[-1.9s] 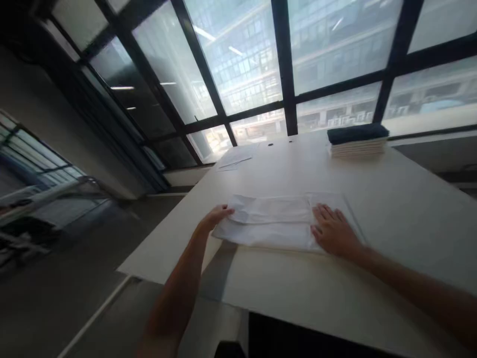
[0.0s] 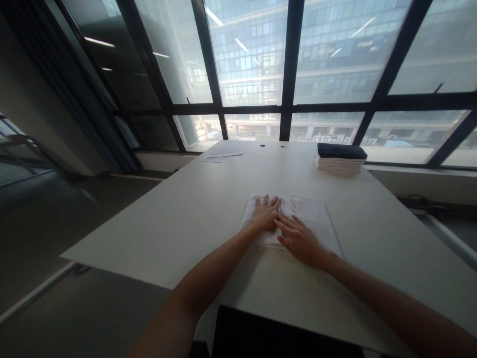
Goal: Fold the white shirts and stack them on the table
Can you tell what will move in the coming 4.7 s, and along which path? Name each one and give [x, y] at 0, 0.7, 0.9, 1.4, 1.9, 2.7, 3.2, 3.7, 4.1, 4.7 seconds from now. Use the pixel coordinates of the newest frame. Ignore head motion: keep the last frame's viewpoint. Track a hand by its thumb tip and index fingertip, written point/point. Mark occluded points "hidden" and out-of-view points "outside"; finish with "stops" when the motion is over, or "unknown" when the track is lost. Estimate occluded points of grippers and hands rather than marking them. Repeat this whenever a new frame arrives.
white shirt: [291, 223] [289, 223] [289, 223] [289, 219] [290, 224] [285, 218] [260, 227] [255, 218] [255, 225] [259, 224]
right hand: [280, 236]/[274, 221] [279, 247]/[272, 238] [280, 246]/[272, 237] [293, 222]/[287, 233] [327, 211]/[330, 215] [293, 196]/[295, 191] [249, 207]/[245, 204] [275, 245]/[260, 222] [270, 248]/[255, 233] [234, 281]/[233, 253]

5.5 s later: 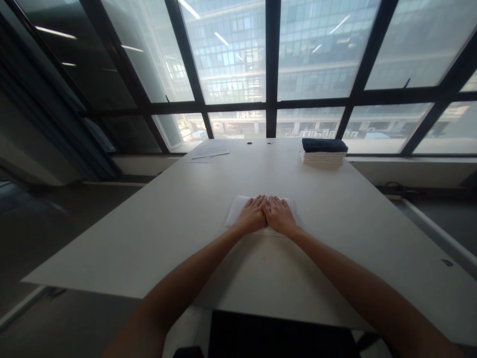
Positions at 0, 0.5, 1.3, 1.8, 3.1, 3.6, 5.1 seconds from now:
white shirt: [263, 213] [264, 217] [266, 212] [279, 202] [323, 136] stops
left hand: [269, 216]/[270, 201] [237, 210]/[237, 203] [262, 228]/[268, 221] [284, 214]/[289, 210] unknown
right hand: [263, 206]/[266, 198] [290, 202]/[292, 197] [301, 196]/[293, 198] [287, 202]/[282, 205] [325, 138]/[326, 134] [319, 153]/[319, 155] [335, 177]/[333, 175]

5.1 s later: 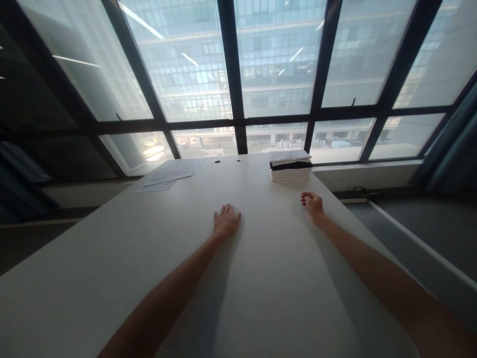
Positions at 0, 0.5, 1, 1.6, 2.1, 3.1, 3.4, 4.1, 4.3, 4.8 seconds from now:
white shirt: [289, 156] [289, 156] [288, 155] [279, 167] [262, 187] [262, 192] [264, 189] [258, 175] [234, 166] [181, 194]
dark navy garment: [291, 165] [291, 165] [290, 165] [280, 180] [264, 201] stops
stack of folded white shirts: [291, 175] [291, 175] [293, 174] [281, 190] [264, 215] stops
left hand: [238, 213]/[232, 206] [268, 186]/[263, 179] [277, 182]/[274, 176] [261, 195]/[259, 192] [232, 220]/[237, 214] [275, 201]/[276, 188] [266, 202]/[264, 184] [240, 185]/[245, 175] [216, 179]/[216, 172] unknown
right hand: [303, 197]/[301, 195] [311, 178]/[314, 173] unknown

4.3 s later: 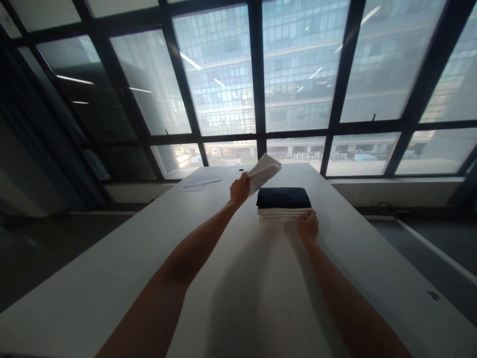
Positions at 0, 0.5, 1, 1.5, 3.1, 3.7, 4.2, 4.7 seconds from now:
white shirt: [262, 172] [223, 190] [171, 215] [219, 221] [158, 222] [158, 221] [150, 232] [150, 232]

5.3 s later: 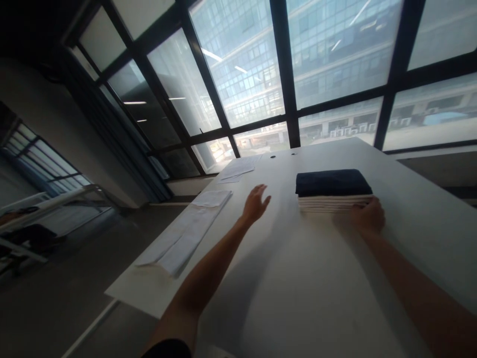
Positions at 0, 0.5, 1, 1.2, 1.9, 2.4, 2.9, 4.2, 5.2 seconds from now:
dark navy garment: [332, 183] [336, 180] [215, 164] [201, 207] [198, 200] [189, 223] [175, 263] stops
white shirt: hidden hidden [331, 187] [331, 187] [331, 187] [331, 187] [331, 187] [195, 215] [173, 248]
left hand: [268, 198]/[267, 188] [324, 176]/[322, 178] [191, 174]/[194, 174] [174, 216]/[173, 216] [177, 208]/[170, 201] [168, 240]/[157, 232] [290, 201]/[289, 191] [178, 229]/[162, 221] [222, 219]/[221, 206]

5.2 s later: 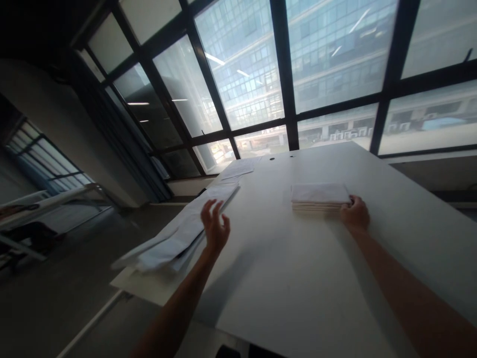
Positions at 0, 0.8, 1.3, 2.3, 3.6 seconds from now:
white shirt: [320, 193] [275, 160] [196, 215] [190, 220] [190, 220]
left hand: [222, 216]/[222, 204] [248, 150]/[250, 152] [170, 230]/[168, 229] [173, 238]/[155, 227] [308, 201]/[310, 205]
right hand: [347, 205]/[350, 196] [346, 205]/[357, 193] [347, 206]/[356, 194] [346, 205]/[350, 197] [317, 207]/[315, 203]

